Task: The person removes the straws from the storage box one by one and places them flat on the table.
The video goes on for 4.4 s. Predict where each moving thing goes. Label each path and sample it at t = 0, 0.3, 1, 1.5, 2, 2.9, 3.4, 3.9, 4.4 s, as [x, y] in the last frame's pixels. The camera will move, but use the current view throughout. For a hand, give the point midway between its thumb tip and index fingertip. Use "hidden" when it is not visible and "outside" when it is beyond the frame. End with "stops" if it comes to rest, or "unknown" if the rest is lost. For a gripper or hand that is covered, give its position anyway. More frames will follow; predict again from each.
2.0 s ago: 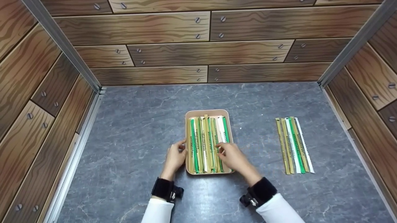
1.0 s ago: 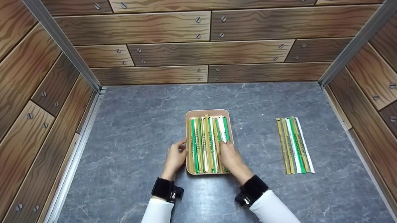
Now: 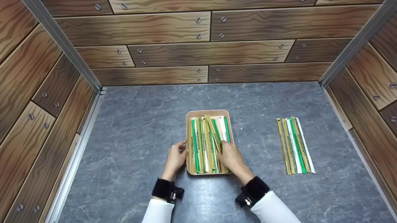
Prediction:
gold paper-wrapped straw: [217, 141] [221, 138] [265, 133] [287, 143] stops
right hand: [226, 150] [230, 146] [272, 139] [292, 148] [293, 150] [240, 146] [225, 152] stops

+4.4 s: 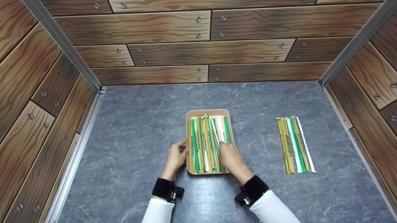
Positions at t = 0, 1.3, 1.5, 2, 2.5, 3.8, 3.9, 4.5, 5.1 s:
white paper-wrapped straw: [218, 142] [236, 138] [251, 136] [285, 140] [291, 145] stops
right hand: [227, 151] [244, 144] [259, 144] [289, 147] [296, 153] [231, 148] [229, 151] [229, 157] [230, 157]

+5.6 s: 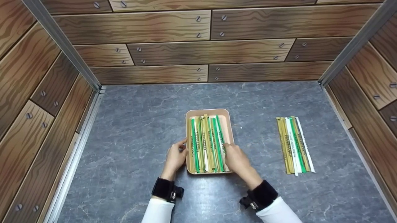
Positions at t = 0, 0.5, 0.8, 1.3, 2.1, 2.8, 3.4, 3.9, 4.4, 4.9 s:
green paper-wrapped straw: [222, 141] [248, 135] [268, 135] [290, 141] [288, 145] stops
white paper-wrapped straw: [221, 144] [221, 144] [221, 144] [221, 144] [221, 144] [221, 144] [221, 143] [220, 142] [220, 142] [229, 136]
right hand: [231, 151] [255, 144] [275, 146] [295, 150] [285, 147] [226, 152] [227, 155] [227, 156] [227, 154] [238, 146]

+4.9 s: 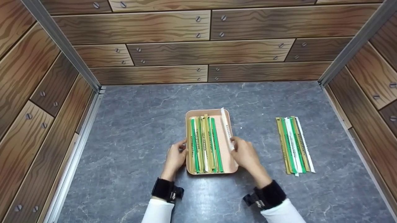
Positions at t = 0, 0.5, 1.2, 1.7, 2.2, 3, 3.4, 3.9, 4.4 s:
white paper-wrapped straw: [229, 136] [261, 135] [279, 144] stops
left hand: [194, 145] [193, 145] [193, 146] [194, 145] [194, 145] [193, 144] [195, 140] [205, 147] [204, 149]
right hand: [238, 147] [269, 146] [286, 152] [286, 153] [256, 144] [237, 134] stops

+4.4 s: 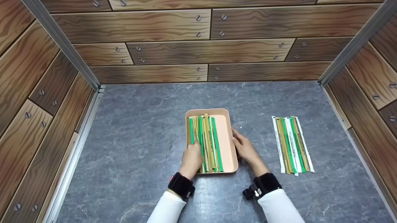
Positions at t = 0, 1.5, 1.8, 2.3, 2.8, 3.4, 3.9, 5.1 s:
gold paper-wrapped straw: [196, 142] [143, 148] [141, 150] stops
left hand: [203, 149] [150, 151] [148, 153] [146, 159] [146, 151] [199, 144] [207, 150] [205, 153]

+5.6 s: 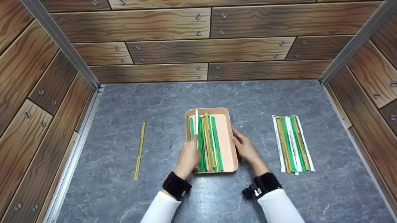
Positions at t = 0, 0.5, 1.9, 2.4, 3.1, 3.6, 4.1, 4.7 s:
white paper-wrapped straw: [197, 138] [174, 136] [133, 149] stops
green paper-wrapped straw: [192, 144] [192, 144] [192, 144] [192, 144] [192, 144] [197, 144] [201, 143] [200, 142]
left hand: [201, 144] [180, 143] [144, 157] [145, 156] [204, 148] [207, 153] [207, 156] [204, 153]

